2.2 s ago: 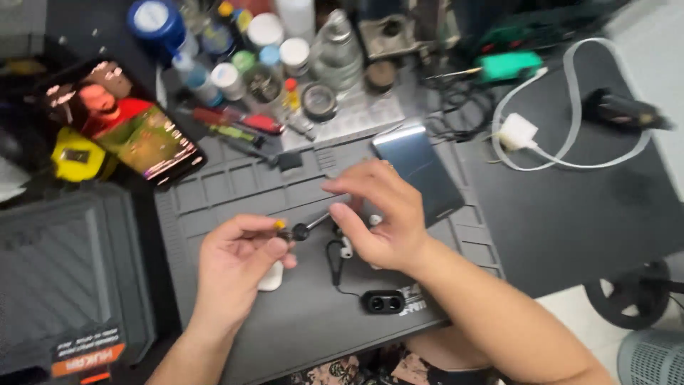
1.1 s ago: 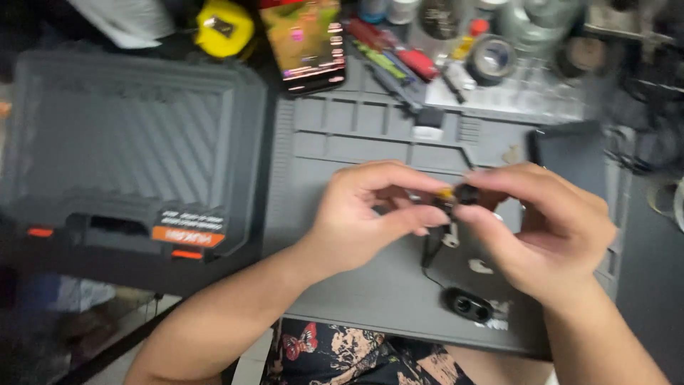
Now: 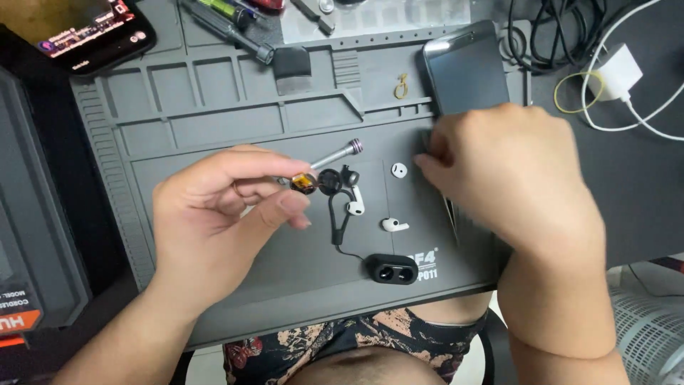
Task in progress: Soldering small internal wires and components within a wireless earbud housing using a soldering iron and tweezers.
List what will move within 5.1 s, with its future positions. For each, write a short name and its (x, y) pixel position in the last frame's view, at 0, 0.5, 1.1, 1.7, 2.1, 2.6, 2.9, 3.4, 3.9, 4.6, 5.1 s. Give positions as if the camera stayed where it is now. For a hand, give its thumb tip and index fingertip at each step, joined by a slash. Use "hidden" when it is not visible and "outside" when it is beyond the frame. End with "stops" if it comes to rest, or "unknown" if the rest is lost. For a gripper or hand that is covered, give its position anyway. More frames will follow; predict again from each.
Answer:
opened black and grey earbud: (315, 182) (328, 182) (307, 181) (320, 196) (323, 199) (325, 214) (325, 227) (329, 233) (319, 235) (305, 232) (304, 235)
metal tweezers: (446, 203) (445, 177) (441, 192) (450, 196) (449, 182) (436, 178) (429, 182) (427, 189) (432, 197) (431, 213) (418, 226)
left hand: (300, 196)/(299, 174) (317, 209)/(312, 177) (298, 205)/(298, 172) (315, 215)/(311, 188) (313, 215)/(312, 189) (323, 236)/(313, 201) (324, 245)/(316, 207) (326, 251)/(319, 208) (315, 250)/(316, 208) (306, 246)/(305, 203) (306, 247)/(304, 213)
right hand: (433, 161)/(457, 170) (429, 97)/(443, 58) (455, 213)/(406, 175) (427, 209)/(417, 177) (442, 192)/(424, 168) (425, 189)/(407, 176) (428, 189)/(403, 184) (425, 197)/(403, 190) (427, 219)/(414, 196) (403, 239)/(395, 245) (403, 252)/(378, 259)

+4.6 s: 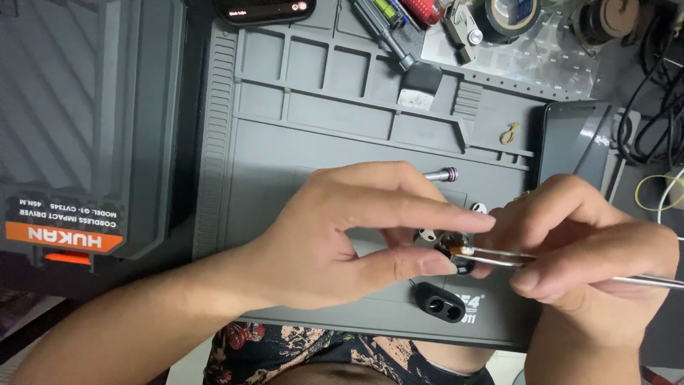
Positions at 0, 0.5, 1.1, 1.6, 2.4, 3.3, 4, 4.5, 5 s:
opened black and grey earbud: (457, 250) (452, 253) (464, 261) (454, 251) (449, 223) (452, 234) (466, 243) (466, 235) (450, 227)
metal tweezers: (582, 272) (588, 283) (556, 276) (552, 283) (538, 240) (561, 280) (570, 265) (567, 265) (543, 262)
left hand: (446, 263)/(475, 224) (446, 263)/(463, 232) (457, 280)/(469, 237) (454, 270)/(463, 236) (447, 213)/(462, 222) (451, 231)/(469, 223) (450, 243)/(467, 229) (449, 240)/(466, 226) (444, 223)/(466, 209)
right hand: (539, 286)/(523, 288) (562, 302)/(521, 300) (474, 275)/(487, 249) (461, 258)/(481, 242) (457, 218)/(472, 203) (431, 252)/(485, 235) (477, 256)/(502, 235) (478, 246)/(509, 233) (482, 254)/(485, 237)

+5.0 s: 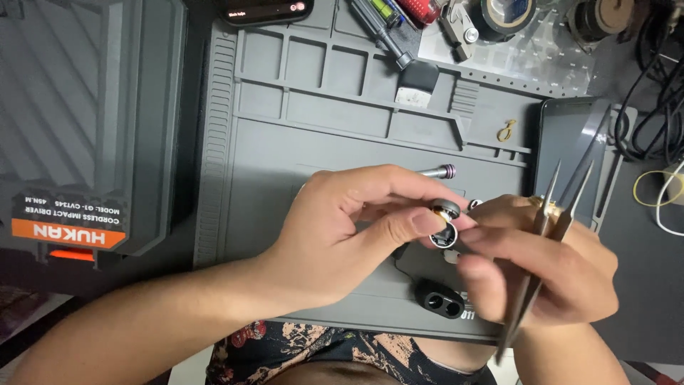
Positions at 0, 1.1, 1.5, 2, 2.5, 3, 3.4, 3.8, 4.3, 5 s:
opened black and grey earbud: (445, 222) (449, 245) (453, 259) (452, 254) (449, 234) (457, 236) (460, 238) (462, 242) (464, 253) (463, 254)
metal tweezers: (537, 257) (534, 274) (547, 286) (546, 283) (542, 283) (543, 264) (547, 271) (547, 272) (550, 278) (553, 284)
left hand: (438, 219)/(460, 205) (440, 243)/(460, 222) (440, 252)/(464, 233) (443, 250)/(464, 227) (442, 235)/(455, 218) (444, 239)/(459, 215) (444, 244)/(459, 223) (446, 246)/(462, 222) (450, 258)/(465, 225) (451, 258)/(468, 227)
right hand: (476, 250)/(479, 233) (454, 265)/(465, 252) (465, 286)/(472, 273) (458, 274)/(474, 254) (440, 269)/(478, 242) (459, 250)/(495, 232) (463, 252)/(501, 242) (468, 258)/(504, 247) (466, 277)/(507, 259) (474, 281)/(495, 250)

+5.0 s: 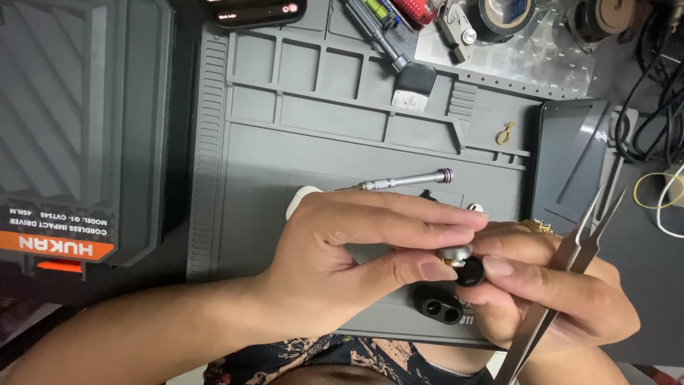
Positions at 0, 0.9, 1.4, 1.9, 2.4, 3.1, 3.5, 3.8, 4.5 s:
opened black and grey earbud: (462, 264) (465, 257) (458, 254) (460, 247) (460, 241) (459, 251) (452, 241) (444, 234) (456, 227)
metal tweezers: (554, 294) (555, 290) (550, 289) (550, 277) (554, 273) (560, 276) (548, 269) (534, 263) (542, 241)
left hand: (449, 270)/(466, 238) (440, 266)/(463, 234) (447, 272)/(458, 231) (447, 262)/(455, 233) (445, 251)/(453, 225) (443, 262)/(456, 236) (438, 257)/(446, 231) (436, 244)/(444, 228) (443, 243)/(458, 210)
right hand: (473, 290)/(494, 259) (468, 271)/(498, 253) (463, 269)/(489, 248) (474, 257)/(499, 242) (472, 247)/(492, 234) (477, 257)/(498, 235) (456, 252)/(477, 237) (452, 241)/(470, 229) (477, 231)/(477, 210)

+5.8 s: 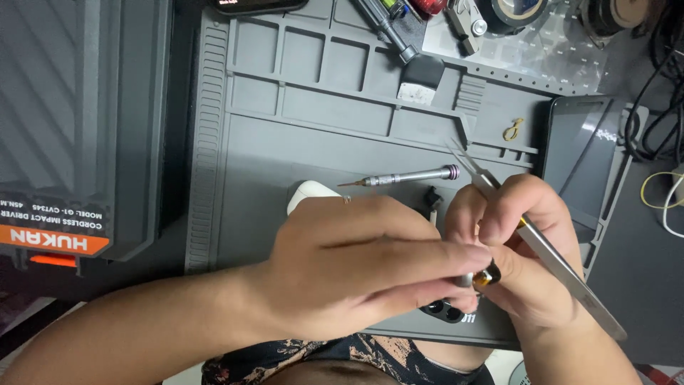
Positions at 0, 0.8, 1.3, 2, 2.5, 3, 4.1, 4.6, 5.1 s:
opened black and grey earbud: (478, 276) (473, 259) (470, 244) (477, 251) (467, 241) (482, 255) (457, 240) (459, 245) (464, 251)
metal tweezers: (537, 241) (533, 238) (554, 248) (556, 242) (547, 240) (550, 241) (540, 218) (500, 209) (500, 209)
left hand: (470, 281)/(475, 256) (462, 276)/(461, 249) (459, 265)/(462, 233) (467, 252)/(470, 237) (450, 244)/(452, 232) (461, 272)/(477, 231) (446, 252)/(449, 228) (449, 260)/(455, 231) (452, 268)/(459, 242)
right hand: (490, 255)/(495, 237) (483, 242)/(478, 229) (489, 252)/(480, 219) (496, 254)/(491, 226) (489, 243)/(486, 220) (502, 246)/(492, 224) (528, 190)/(490, 177) (490, 214)/(487, 178) (481, 252)/(477, 218)

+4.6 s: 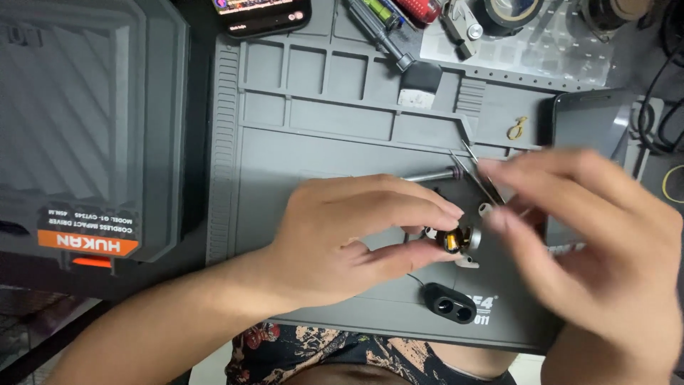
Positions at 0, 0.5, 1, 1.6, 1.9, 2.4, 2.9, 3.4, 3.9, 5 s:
left hand: (449, 254)/(451, 226) (451, 262)/(454, 236) (455, 271)/(455, 229) (456, 263)/(463, 215) (450, 248)/(466, 211) (452, 268)/(451, 221) (454, 256)/(467, 227) (447, 237)/(461, 214) (440, 236)/(454, 217) (438, 232)/(448, 215)
right hand: (493, 211)/(487, 175) (482, 247)/(479, 215) (480, 250)/(480, 211) (474, 249)/(495, 214) (463, 252)/(491, 223) (466, 257)/(484, 222) (466, 241)/(493, 222) (457, 235)/(486, 218) (455, 244)/(485, 222) (460, 244)/(497, 221)

